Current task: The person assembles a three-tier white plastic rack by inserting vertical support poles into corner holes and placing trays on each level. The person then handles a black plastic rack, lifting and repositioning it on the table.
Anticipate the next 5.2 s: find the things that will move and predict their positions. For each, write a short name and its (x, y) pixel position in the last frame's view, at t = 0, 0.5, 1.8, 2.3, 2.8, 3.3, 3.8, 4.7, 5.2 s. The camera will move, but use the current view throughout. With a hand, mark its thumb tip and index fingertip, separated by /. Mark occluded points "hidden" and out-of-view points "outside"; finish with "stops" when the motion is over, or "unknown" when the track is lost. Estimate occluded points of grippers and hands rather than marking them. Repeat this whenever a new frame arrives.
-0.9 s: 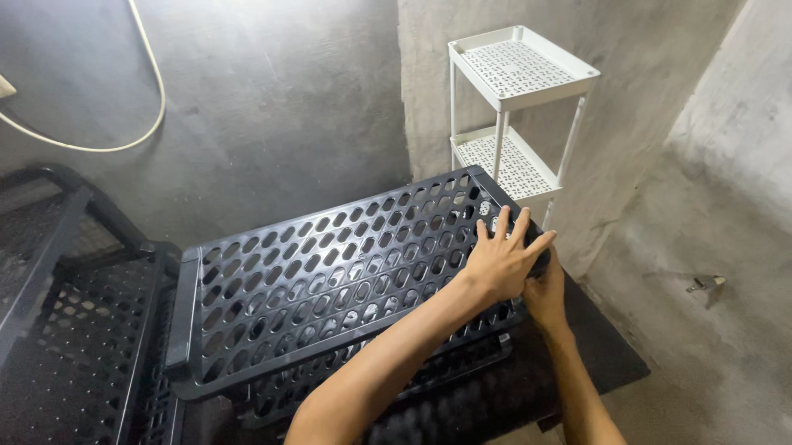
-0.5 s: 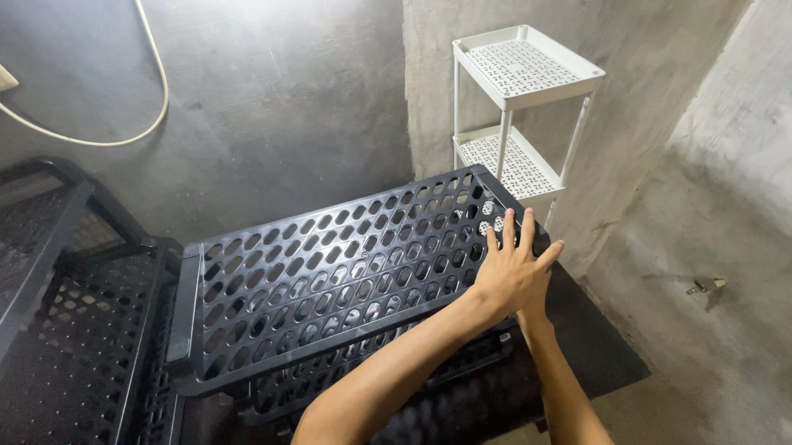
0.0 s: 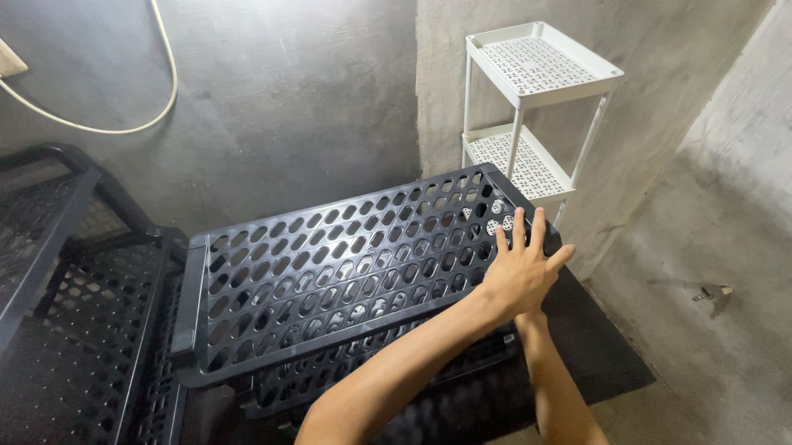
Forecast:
black perforated plastic tray: (361, 267) (359, 266) (342, 287) (345, 283) (345, 286) (350, 288) (369, 264) (373, 259) (378, 255)
left hand: (553, 274)/(568, 243) (553, 276)/(572, 239) (500, 176)/(470, 180) (494, 174)/(474, 174) (495, 175)/(479, 171) (493, 170)/(468, 164) (202, 201)/(193, 194) (157, 349)/(196, 321) (157, 355)/(198, 330)
right hand: (532, 257)/(531, 239) (527, 258)/(525, 237) (497, 221)/(484, 214) (490, 220)/(477, 216) (489, 219)/(476, 217) (492, 215)/(478, 214) (546, 204)/(514, 208) (563, 228)/(533, 245) (572, 228)/(540, 246)

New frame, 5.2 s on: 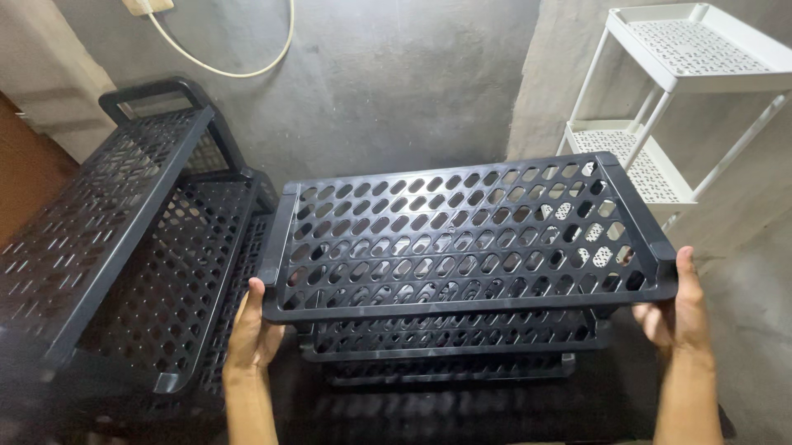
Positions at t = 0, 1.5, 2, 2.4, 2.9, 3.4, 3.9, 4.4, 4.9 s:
black perforated plastic tray: (460, 235) (498, 397) (464, 422) (467, 425) outside outside (459, 438) (451, 407) (433, 372)
black tiered rack with four upright posts: (452, 334) (452, 334) (452, 334) (452, 334) (452, 334) (452, 334) (452, 334) (451, 280) (433, 253)
left hand: (253, 280)/(286, 267) (283, 440)/(286, 409) (311, 427)/(307, 404) (312, 429)/(313, 404) (307, 432)/(312, 408) (315, 438)/(312, 406) (316, 418)/(309, 370) (319, 393)/(314, 346) (311, 355)/(307, 316)
right hand: (692, 249)/(645, 262) (680, 423)/(686, 396) (601, 408)/(585, 389) (602, 415)/(586, 394) (605, 422)/(588, 397) outside/(614, 416) (595, 405)/(603, 377) (571, 366)/(582, 340) (545, 327)/(550, 300)

